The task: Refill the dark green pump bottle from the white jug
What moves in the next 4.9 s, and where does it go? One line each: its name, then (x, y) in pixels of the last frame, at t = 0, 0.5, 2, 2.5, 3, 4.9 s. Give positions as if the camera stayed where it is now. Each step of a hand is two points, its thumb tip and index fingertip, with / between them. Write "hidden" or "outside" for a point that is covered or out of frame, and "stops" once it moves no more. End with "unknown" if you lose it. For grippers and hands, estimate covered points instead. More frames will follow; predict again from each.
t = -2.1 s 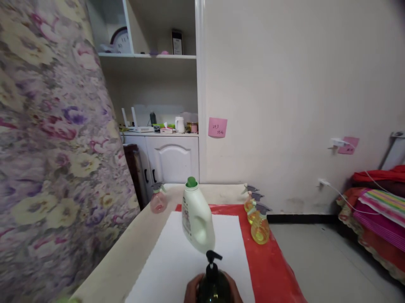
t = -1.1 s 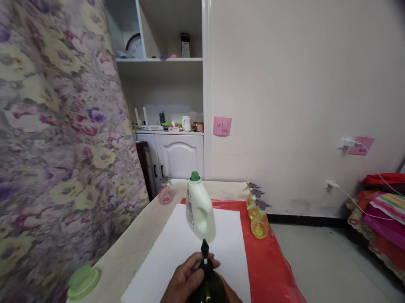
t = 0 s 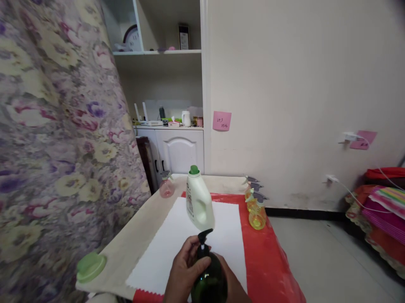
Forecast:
dark green bottle: (209, 281) (207, 283) (207, 278) hidden hidden (180, 243)
black pump head with tube: (203, 242) (199, 242) (165, 209) (163, 227) (164, 224) (155, 229)
left hand: (208, 256)/(204, 242) (205, 252)/(203, 238) (167, 216)/(168, 207) (157, 233)/(164, 230) (162, 235)/(167, 224) (180, 241)/(185, 232)

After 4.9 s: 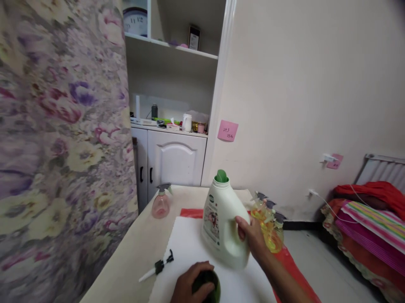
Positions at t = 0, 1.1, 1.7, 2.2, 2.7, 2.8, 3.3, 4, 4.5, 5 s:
dark green bottle: (209, 289) outside outside stops
white jug with green spout: (225, 223) (271, 291) (270, 288) (270, 286) (269, 285) (269, 284) stops
left hand: (209, 286)/(213, 271) (216, 294)/(220, 281) (219, 295)/(221, 280) stops
right hand: (236, 218)/(243, 234) outside outside/(289, 299) outside/(291, 298) outside/(291, 296) outside/(290, 293) outside/(291, 294) outside/(288, 292) stops

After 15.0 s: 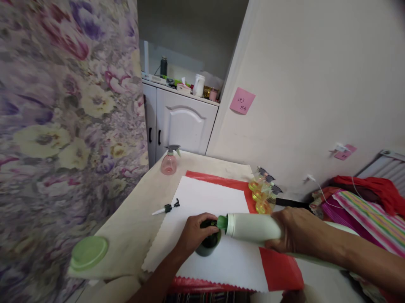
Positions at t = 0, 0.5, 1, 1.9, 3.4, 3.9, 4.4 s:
dark green bottle: (208, 241) (208, 241) (208, 241) (208, 239) (207, 232) (219, 240) (231, 247)
black pump head with tube: (169, 207) (169, 207) (169, 207) (169, 207) (169, 207) (173, 204) (179, 205)
white jug with green spout: (256, 228) (255, 228) (255, 228) (261, 236) (216, 186) stops
left hand: (217, 229)/(219, 222) (216, 230)/(218, 221) (217, 230)/(218, 221) (215, 229)/(217, 219) (198, 215)/(203, 211) (160, 213)/(170, 206) (174, 212)/(177, 205)

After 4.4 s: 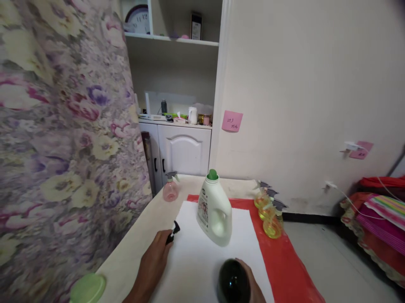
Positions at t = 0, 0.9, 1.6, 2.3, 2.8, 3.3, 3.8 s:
dark green bottle: (234, 282) (234, 283) (239, 293) (242, 300) (240, 301) outside outside
black pump head with tube: (172, 234) (243, 249) (247, 267) (250, 271) (248, 271) (255, 271) (254, 270)
left hand: (171, 242)/(174, 234) (244, 257)/(236, 244) (247, 276)/(239, 265) (251, 276)/(242, 267) (250, 275)/(240, 270) (250, 283)/(245, 259) (252, 278)/(244, 257)
right hand: outside/(238, 260) outside/(236, 258) outside/(239, 264) outside/(240, 271) outside/(241, 271) outside/(239, 275) outside/(239, 277)

